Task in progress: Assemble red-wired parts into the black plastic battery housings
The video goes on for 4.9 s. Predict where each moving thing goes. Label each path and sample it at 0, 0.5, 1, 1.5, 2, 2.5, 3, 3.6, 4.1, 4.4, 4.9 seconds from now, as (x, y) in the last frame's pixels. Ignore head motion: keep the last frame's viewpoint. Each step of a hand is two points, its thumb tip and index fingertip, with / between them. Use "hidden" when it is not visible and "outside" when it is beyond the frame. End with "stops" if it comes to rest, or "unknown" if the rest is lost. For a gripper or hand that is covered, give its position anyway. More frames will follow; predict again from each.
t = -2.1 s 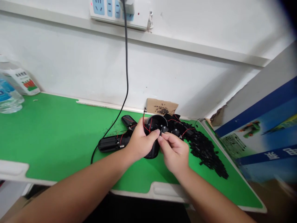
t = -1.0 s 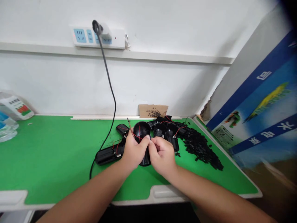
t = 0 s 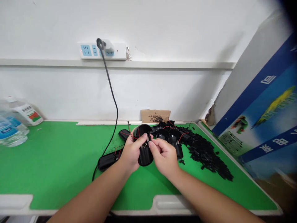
black battery housing with red wires: (145, 145) (144, 146) (143, 147) (143, 149) (142, 149) (143, 150) (144, 150) (144, 151) stops
left hand: (148, 134)/(145, 131) (151, 138)/(147, 134) (149, 141)/(145, 138) (149, 142)/(144, 140) (147, 141)/(144, 139) (149, 143)/(148, 143) (149, 143)/(144, 141) (151, 145)/(148, 142) (151, 144)/(146, 142) (151, 145)/(147, 141) (153, 147)/(151, 143)
right hand: (150, 143)/(148, 148) (151, 144)/(150, 147) (151, 140)/(152, 147) (151, 141)/(152, 146) (152, 146)/(148, 139) (152, 140)/(151, 146) (153, 141)/(154, 148) (154, 144)/(152, 142) (153, 146)/(149, 144) (153, 146)/(150, 145) (154, 147)/(154, 144)

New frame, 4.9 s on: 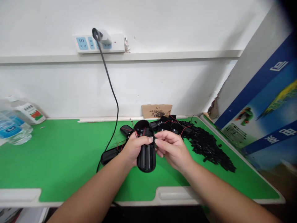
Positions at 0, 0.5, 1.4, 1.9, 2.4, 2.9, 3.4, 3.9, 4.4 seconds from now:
left hand: (155, 141)/(152, 138) (156, 142)/(153, 137) (152, 142)/(151, 136) (156, 141)/(153, 137) (157, 141)/(156, 139) (158, 142)/(157, 139) (159, 139)/(156, 137) (151, 133)/(146, 131) (152, 134)/(149, 134)
right hand: (156, 141)/(156, 138) (156, 140)/(158, 139) (154, 145)/(150, 124) (153, 143)/(150, 122) (154, 143)/(150, 123) (156, 144)/(152, 124) (157, 142)/(154, 124) (153, 138)/(151, 140) (152, 141)/(151, 142)

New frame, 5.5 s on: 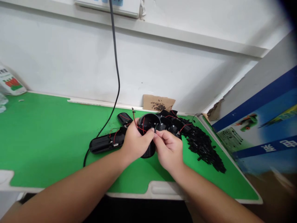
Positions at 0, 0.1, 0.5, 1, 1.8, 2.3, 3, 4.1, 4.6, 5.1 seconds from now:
black battery housing with red wires: (148, 135) (148, 135) (149, 138) (147, 134) (149, 133) (148, 136) (115, 132) (53, 145) (46, 151) (46, 151)
black battery housing with red wires: (108, 142) (108, 142) (108, 142) (108, 142) (108, 142) (108, 142) (108, 142) (109, 153) (98, 192) (143, 168)
left hand: (152, 128)/(149, 125) (152, 129)/(149, 125) (153, 132)/(150, 130) (154, 127)/(150, 127) (157, 135)/(150, 124) (153, 138)/(147, 125) (126, 135)/(112, 118) (55, 151)/(53, 147) (62, 168)/(64, 147) (139, 162)/(137, 127)
right hand: (154, 134)/(154, 143) (153, 134)/(155, 144) (155, 138)/(156, 149) (154, 134)/(152, 138) (157, 134)/(151, 133) (154, 136)/(151, 130) (150, 135)/(148, 138) (127, 138)/(127, 146) (135, 137)/(142, 147) (145, 134)/(146, 136)

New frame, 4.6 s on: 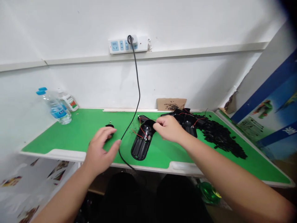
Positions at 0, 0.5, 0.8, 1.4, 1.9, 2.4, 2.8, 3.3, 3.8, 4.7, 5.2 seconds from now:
black battery housing with red wires: (143, 140) (160, 136) (164, 122) (169, 123) (168, 125) (167, 125) (163, 125) (164, 125) (162, 125) (163, 127) (159, 126)
left hand: (119, 141)/(117, 131) (161, 141)/(157, 120) (167, 126)/(159, 108) (171, 127)/(167, 110) (171, 127)/(164, 112) (168, 125)/(164, 113) (165, 124)/(160, 112) (169, 128)/(158, 112) (167, 128)/(159, 113) (170, 124)/(163, 119) (165, 122)/(160, 120)
right hand: (156, 125)/(162, 131) (163, 123)/(164, 125) (168, 123)/(166, 125) (169, 120)/(172, 127) (167, 120)/(163, 121) (167, 119)/(164, 118) (174, 111)/(171, 115) (171, 115)/(166, 116) (168, 122)/(167, 116) (173, 116)/(167, 111) (174, 112)/(169, 112)

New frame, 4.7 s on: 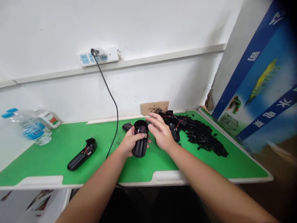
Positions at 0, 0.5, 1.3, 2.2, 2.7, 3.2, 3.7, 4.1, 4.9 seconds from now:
black battery housing with red wires: (140, 139) (136, 138) (134, 138) (133, 137) (132, 135) (134, 137) (136, 135) stops
small black plastic piece: hidden hidden hidden hidden (184, 133) (144, 128) (146, 129) (146, 129) (144, 131)
left hand: (148, 134)/(143, 129) (143, 133)/(140, 130) (140, 134)/(138, 130) (138, 132)/(137, 128) (136, 130)/(135, 127) (138, 130)/(139, 129) (140, 130)/(142, 128) (141, 130)/(143, 127) (142, 131)/(142, 130)
right hand: (149, 126)/(144, 121) (150, 122)/(147, 121) (183, 130)/(182, 133) (197, 146)/(200, 148) (185, 132)/(186, 134) (144, 126)/(142, 128) (146, 127)/(144, 129) stops

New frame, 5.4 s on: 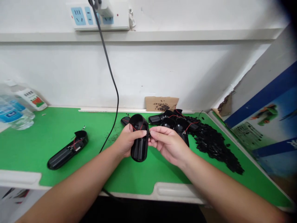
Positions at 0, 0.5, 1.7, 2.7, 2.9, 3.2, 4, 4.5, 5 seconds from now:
black battery housing with red wires: (139, 138) (140, 138) (142, 137) (142, 140) (143, 142) (142, 139) (139, 138) (139, 140) (140, 145)
left hand: (148, 132)/(145, 129) (150, 133)/(144, 128) (148, 131)/(140, 123) (147, 133)/(139, 125) (147, 135)/(139, 126) (147, 133)/(139, 126) (149, 131)/(143, 128) (150, 133)/(143, 128) (150, 137)/(145, 133)
right hand: (151, 133)/(150, 131) (151, 133)/(151, 132) (147, 137)/(147, 139) (150, 139)/(148, 146) (150, 140)/(148, 146) (149, 139)/(149, 146) (149, 131)/(146, 129) (149, 133)/(147, 133) (149, 137)/(147, 142)

